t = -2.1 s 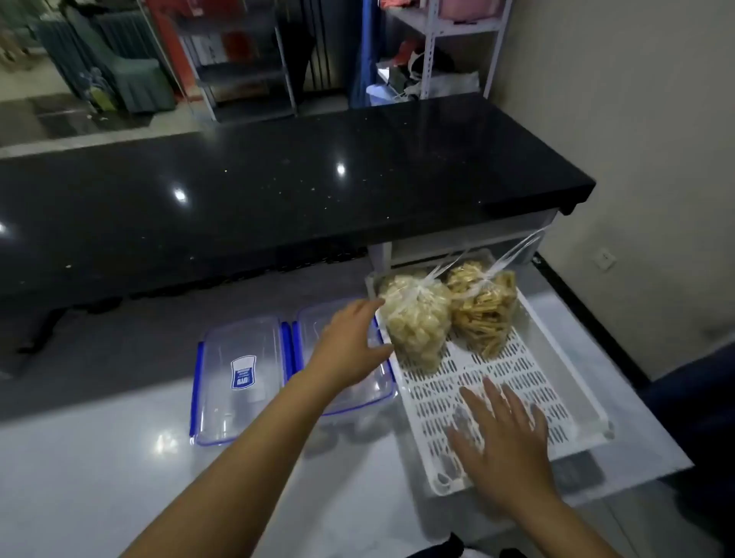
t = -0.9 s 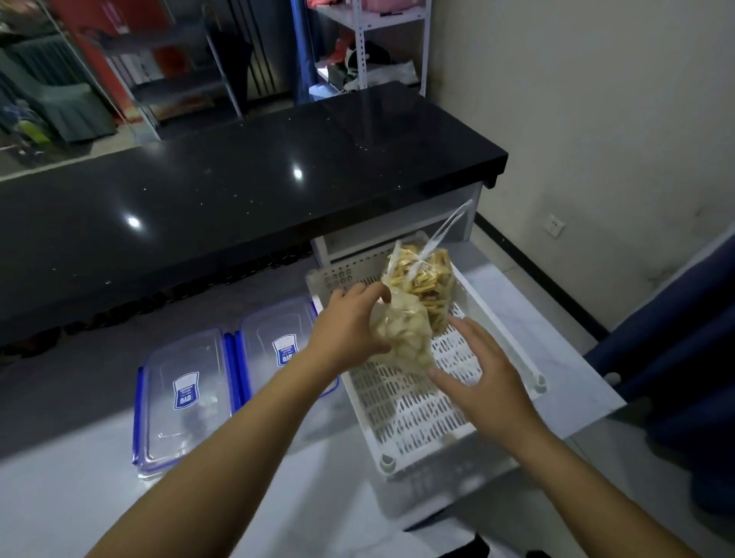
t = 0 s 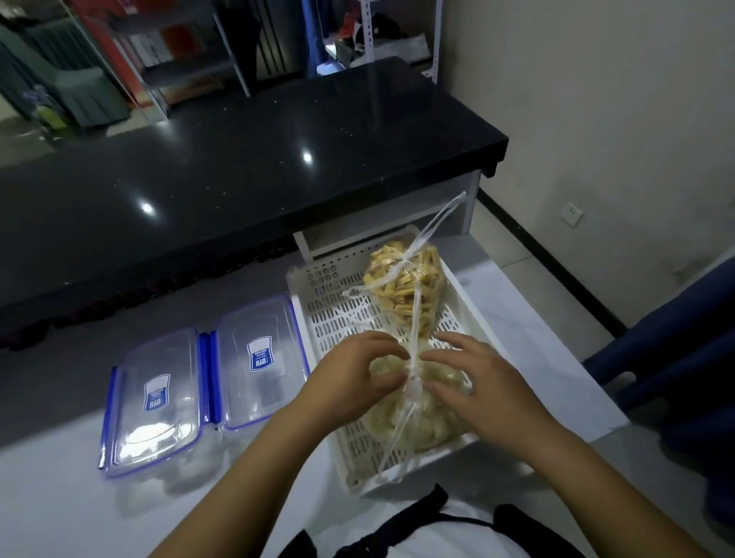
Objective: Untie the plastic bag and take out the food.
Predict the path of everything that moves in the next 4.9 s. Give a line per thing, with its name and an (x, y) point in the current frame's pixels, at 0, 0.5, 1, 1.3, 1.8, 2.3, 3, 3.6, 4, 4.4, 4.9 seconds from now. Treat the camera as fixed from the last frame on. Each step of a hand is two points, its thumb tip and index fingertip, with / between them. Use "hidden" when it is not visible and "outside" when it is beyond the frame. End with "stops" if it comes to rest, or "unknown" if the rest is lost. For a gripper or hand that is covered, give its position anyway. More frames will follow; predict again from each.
plastic bag of pale puffed snacks: (413, 403) (415, 409) (404, 393) (400, 380) (403, 390) (401, 393) (397, 408) (395, 413) (393, 415) (386, 387) (413, 410)
left hand: (407, 374)/(412, 357) (409, 378)/(411, 374) (375, 354)/(378, 356) (357, 365)/(356, 362) (406, 363)/(408, 334) (371, 338)/(375, 324) (333, 344)/(342, 340) (300, 338)/(309, 323) (291, 295)/(298, 279) (280, 305)/(321, 310) (264, 361)/(343, 327)
right hand: (425, 382)/(415, 357) (426, 380)/(415, 377) (435, 342)/(434, 342) (454, 345)/(453, 345) (405, 360)/(405, 352) (419, 329)/(416, 323) (409, 341)/(429, 358) (472, 343)/(454, 318) (478, 269)/(463, 262) (517, 238)/(484, 225) (594, 231)/(520, 229)

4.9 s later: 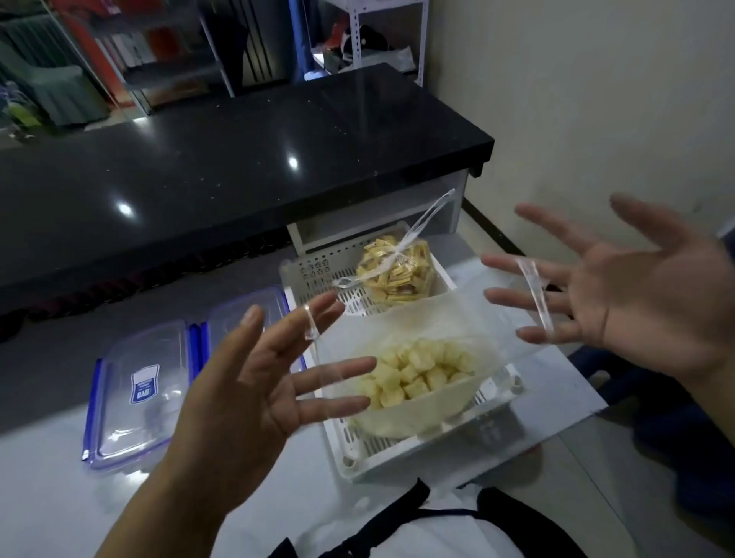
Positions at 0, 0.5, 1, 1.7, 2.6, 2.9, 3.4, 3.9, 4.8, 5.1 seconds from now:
plastic bag of yellow snack sticks: (395, 268) (395, 268) (398, 266) (395, 282) (387, 276) (374, 286) (379, 279) (385, 287) (381, 278) (372, 287)
left hand: (281, 316)/(347, 299) (215, 267)/(297, 295) (375, 258)/(380, 244) (390, 261)/(386, 257) (366, 259)/(363, 261) (355, 300)/(354, 297) (384, 283)/(382, 280) (364, 268)/(367, 263) (353, 257)/(357, 251) (339, 285)/(340, 280)
right hand: (577, 212)/(510, 213) (599, 201)/(517, 223) (412, 253)/(412, 234) (401, 255)/(397, 260) (402, 252)/(398, 245) (399, 283)/(395, 279) (383, 280)/(380, 274) (416, 278)/(407, 270) (412, 241)/(409, 237) (407, 269)/(399, 254)

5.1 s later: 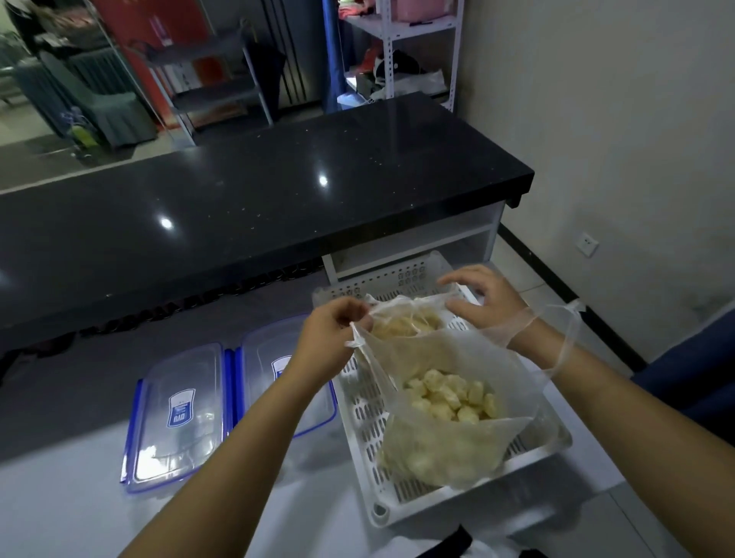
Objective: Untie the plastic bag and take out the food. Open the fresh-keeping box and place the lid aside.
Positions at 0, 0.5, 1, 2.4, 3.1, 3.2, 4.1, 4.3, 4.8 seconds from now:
plastic bag of yellow snack sticks: (407, 322) (407, 315) (406, 308) (405, 294) (428, 287) stops
clear lid with blue rim: (180, 411) (180, 411) (180, 411) (180, 411) (180, 411) (180, 411) (147, 447) (95, 499) (50, 543)
clear box with blue latches: (184, 425) (184, 425) (184, 425) (184, 425) (184, 425) (184, 425) (145, 463) (94, 516) outside
left hand: (373, 319)/(374, 314) (361, 264)/(367, 263) (328, 256)/(335, 251) (327, 191)/(349, 189) (250, 342)/(224, 275) (218, 421)/(184, 346) (160, 550)/(112, 483) outside/(52, 547) outside
right hand: (442, 304)/(434, 289) (439, 276)/(436, 281) (470, 215)/(460, 212) (481, 142)/(445, 166) (261, 334)/(260, 224) (146, 510)/(154, 365) (172, 541)/(171, 464) outside/(119, 523) (97, 552)/(119, 516)

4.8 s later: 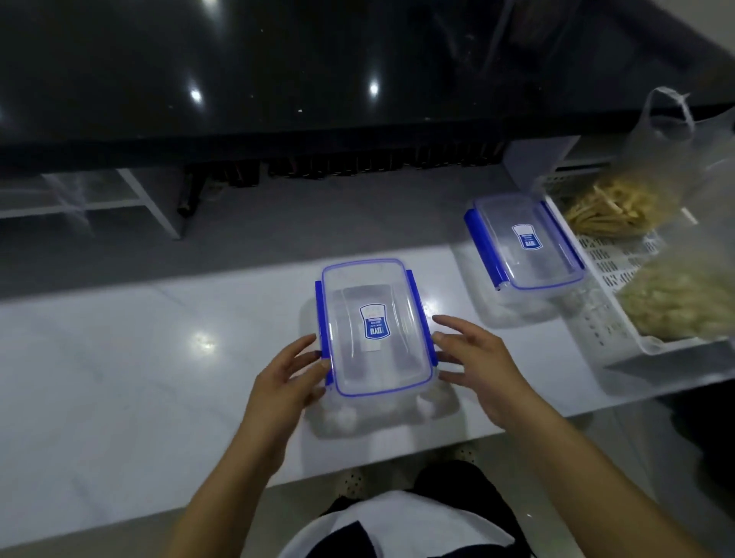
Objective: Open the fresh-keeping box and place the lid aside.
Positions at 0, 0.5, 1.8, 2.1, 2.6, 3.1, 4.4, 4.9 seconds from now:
clear lid with blue rim: (376, 326) (374, 325) (352, 303) (224, 331) (166, 385) stops
clear lid with blue rim: (527, 240) (527, 240) (527, 240) (527, 240) (527, 240) (527, 240) (524, 249) (503, 334)
clear box with blue latches: (376, 339) (373, 341) (337, 293) stops
clear box with blue latches: (524, 254) (524, 254) (524, 254) (524, 254) (524, 254) (524, 254) (517, 264) (493, 347)
left hand: (329, 359)/(317, 333) (316, 361)/(312, 331) (355, 379)/(312, 306) (234, 411)/(184, 339) (175, 465)/(130, 395) (297, 373)/(278, 334) (484, 349)/(455, 300) (469, 358)/(443, 318)
right hand: (432, 335)/(430, 316) (425, 345)/(421, 329) (373, 376)/(388, 297) (250, 405)/(252, 321) (201, 456)/(190, 379) (417, 330)/(423, 302) (501, 287)/(509, 255) (493, 385)/(502, 336)

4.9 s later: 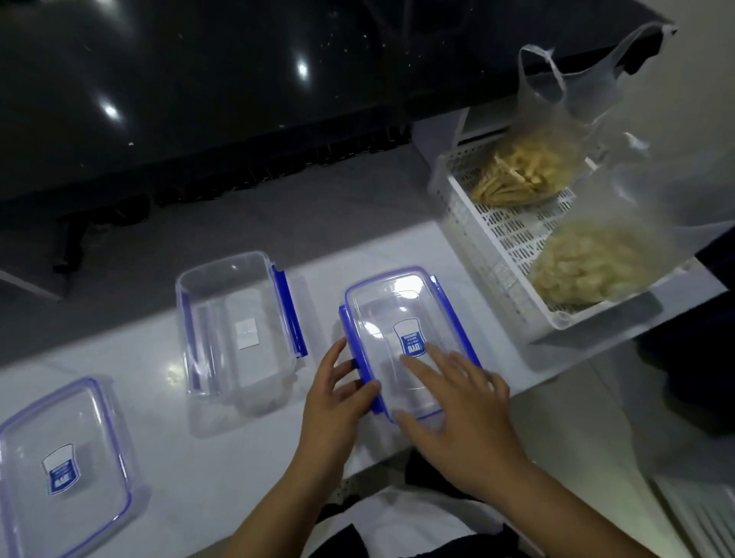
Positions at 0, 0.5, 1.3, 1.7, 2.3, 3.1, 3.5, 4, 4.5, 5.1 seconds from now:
clear lid with blue rim: (61, 472) (61, 472) (61, 472) (61, 472) (61, 472) (61, 472) (45, 460) (34, 399) (42, 400) (47, 403)
clear lid with blue rim: (410, 342) (407, 347) (414, 344) (404, 277) (361, 242) (29, 487) (18, 464) (14, 399) (28, 397) (41, 397)
clear box with blue latches: (409, 352) (407, 357) (387, 268) stops
left hand: (376, 376)/(347, 337) (377, 397)/(352, 354) (412, 430)/(376, 347) (409, 348)/(368, 281) (371, 334)/(319, 258) outside/(16, 499) (35, 549)/outside (8, 475)/outside (30, 470)/outside (57, 530)/(0, 445)
right hand: (393, 407)/(403, 348) (465, 365)/(460, 348) (436, 426)/(435, 340) (425, 345)/(416, 267) (382, 332)/(380, 242) (93, 551)/(72, 465) (69, 526)/(58, 443) (32, 478)/(51, 397) (54, 466)/(52, 397) (120, 506)/(146, 436)

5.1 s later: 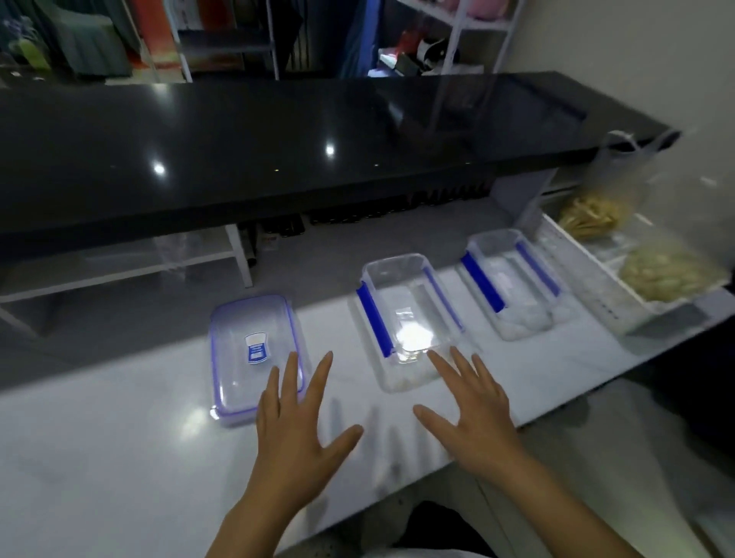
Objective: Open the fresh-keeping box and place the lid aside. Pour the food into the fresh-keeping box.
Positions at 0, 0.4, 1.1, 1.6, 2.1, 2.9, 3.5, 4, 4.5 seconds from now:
plastic bag of pale puffed snacks: (666, 267) (666, 267) (666, 267) (666, 267) (693, 255) (727, 219) (718, 221) (639, 254) (578, 258)
left hand: (358, 422)/(315, 353) (598, 427)/(564, 349) (706, 312)/(716, 251) (727, 188)/(709, 138) outside outside outside (647, 181)/(652, 132) (510, 252)/(479, 231)
right hand: (409, 402)/(427, 348) (658, 420)/(685, 376) outside outside outside outside outside (730, 228)/(699, 215) (643, 230)/(643, 204)

